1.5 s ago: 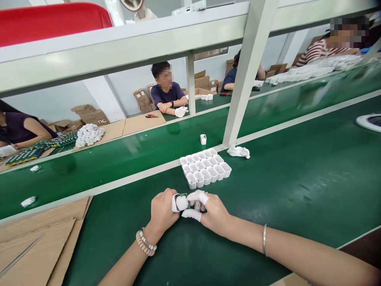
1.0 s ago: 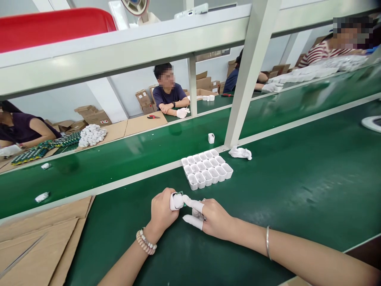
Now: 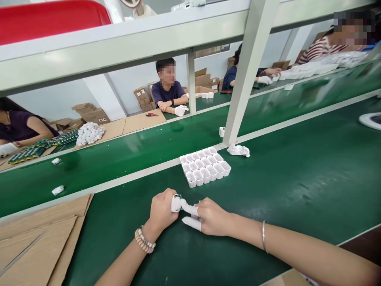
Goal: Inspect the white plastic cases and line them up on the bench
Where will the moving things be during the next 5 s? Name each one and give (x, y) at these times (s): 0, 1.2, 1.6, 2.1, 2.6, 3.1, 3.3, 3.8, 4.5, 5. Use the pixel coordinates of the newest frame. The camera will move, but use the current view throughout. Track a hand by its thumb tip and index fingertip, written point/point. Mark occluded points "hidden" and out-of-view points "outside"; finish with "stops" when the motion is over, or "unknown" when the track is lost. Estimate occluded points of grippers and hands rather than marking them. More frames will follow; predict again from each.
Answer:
white plastic case: (175, 203) (175, 207) (175, 206) (175, 206) (176, 207) (180, 210) (180, 209) (181, 211) (178, 209) (176, 207)
left hand: (173, 201)/(177, 199) (181, 207)/(180, 205) (182, 208)/(181, 207) (182, 210)/(181, 206) (182, 210)/(181, 206) (184, 214)/(186, 209) stops
right hand: (185, 219)/(194, 224) (185, 229)/(181, 220) (187, 226)/(179, 212) (184, 221)/(186, 210) (187, 218)/(178, 206) (185, 212)/(183, 211) (186, 211)/(183, 211) (185, 211)/(183, 210) (186, 219)/(178, 210) (185, 223)/(175, 206)

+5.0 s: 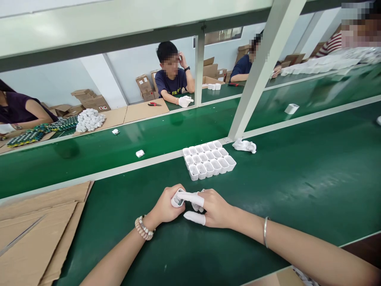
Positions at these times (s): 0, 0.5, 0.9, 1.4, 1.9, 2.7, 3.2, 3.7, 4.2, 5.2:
white plastic case: (177, 199) (179, 199) (177, 199) (174, 200) (168, 197) (174, 196) (178, 196) (192, 172) (207, 153) (228, 125)
white plastic case: (194, 172) (194, 172) (194, 172) (194, 172) (194, 172) (194, 172) (194, 172) (193, 175) (192, 178) (187, 186)
white padded circuit board: (140, 153) (140, 153) (140, 153) (140, 153) (140, 153) (140, 153) (140, 153) (140, 153) (156, 162) (198, 185)
left hand: (183, 205)/(185, 202) (182, 206)/(185, 202) (183, 205)/(185, 202) (187, 209)/(184, 205) (191, 212)/(186, 204) (182, 207)/(184, 201) (185, 202)/(185, 196) (189, 194)/(182, 171) (187, 189)/(190, 185) (189, 192)/(190, 178)
right hand: (187, 216)/(178, 198) (185, 218)/(176, 199) (187, 214)/(178, 193) (185, 212)/(178, 198) (189, 209)/(186, 209) (187, 215)/(177, 199) (187, 210)/(178, 196) (186, 178)/(184, 169) unknown

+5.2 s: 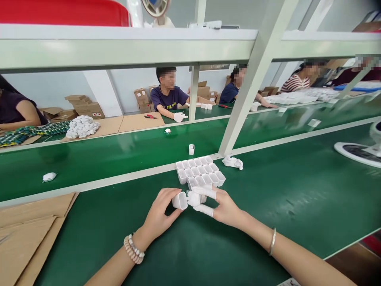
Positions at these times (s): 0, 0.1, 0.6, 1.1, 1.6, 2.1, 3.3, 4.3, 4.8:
white plastic case: (180, 201) (180, 202) (180, 204) (180, 204) (180, 205) (180, 205) (177, 194) (183, 201) (185, 144)
right hand: (197, 209)/(191, 192) (198, 211)/(190, 194) (197, 211)/(189, 194) (197, 213)/(189, 200) (194, 208)/(194, 197) (191, 220)/(185, 206) (233, 186)/(230, 184) (182, 221)/(189, 205) (184, 149)/(185, 146)

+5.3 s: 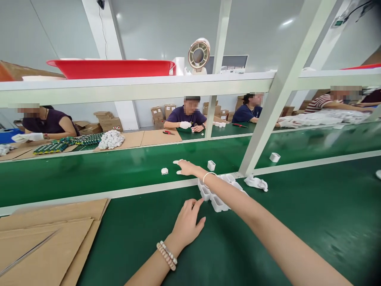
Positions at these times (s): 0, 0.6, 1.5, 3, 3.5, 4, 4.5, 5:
white plastic case: (205, 193) (205, 193) (201, 221) (204, 229) (204, 230) (202, 224) (203, 226) (199, 216)
white padded circuit board: (165, 171) (206, 164) (229, 219) (218, 226) (219, 226) (214, 220) (210, 223) hidden
left hand: (203, 218)/(205, 201) (203, 218)/(204, 200) (207, 229)/(205, 215) (209, 236)/(212, 217) (211, 238)/(212, 218) (209, 231)/(208, 213) (210, 232)/(210, 215) (205, 224)/(204, 209)
right hand: (178, 172)/(176, 165) (197, 169)/(196, 167) (228, 231)/(219, 212) (224, 229)/(222, 228) (222, 230)/(214, 217) (223, 238)/(215, 217) (216, 249)/(219, 240) (216, 237)/(209, 214)

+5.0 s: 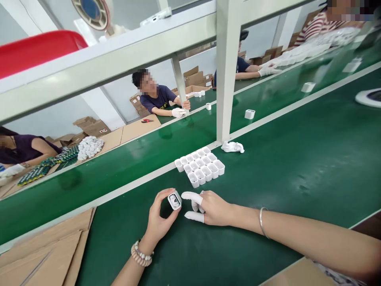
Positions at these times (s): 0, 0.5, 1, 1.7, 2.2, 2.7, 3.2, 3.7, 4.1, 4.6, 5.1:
white plastic case: (174, 200) (177, 189) (184, 172) (186, 187) (188, 189) (184, 190) (182, 190) (181, 178) (168, 159) (179, 151) (179, 151)
white plastic case: (179, 165) (179, 165) (179, 165) (179, 165) (179, 165) (179, 165) (179, 165) (179, 165) (179, 165) (179, 165) (167, 194)
left hand: (177, 207)/(173, 194) (170, 193)/(165, 182) (175, 178)/(171, 169) (180, 191)/(182, 183) (182, 192)/(183, 183) (185, 194)/(183, 183) (183, 193)/(181, 181) (175, 185)/(170, 175) (166, 159)/(161, 156) (178, 172)/(171, 158) (172, 196)/(167, 183)
right hand: (186, 217)/(180, 197) (190, 214)/(188, 207) (192, 211)/(190, 203) (191, 206)/(196, 208) (189, 207)/(187, 199) (188, 205)/(183, 190) (192, 202)/(190, 201) (192, 205)/(188, 201) (193, 211)/(193, 210) (195, 212)/(195, 212) (193, 206)/(189, 207)

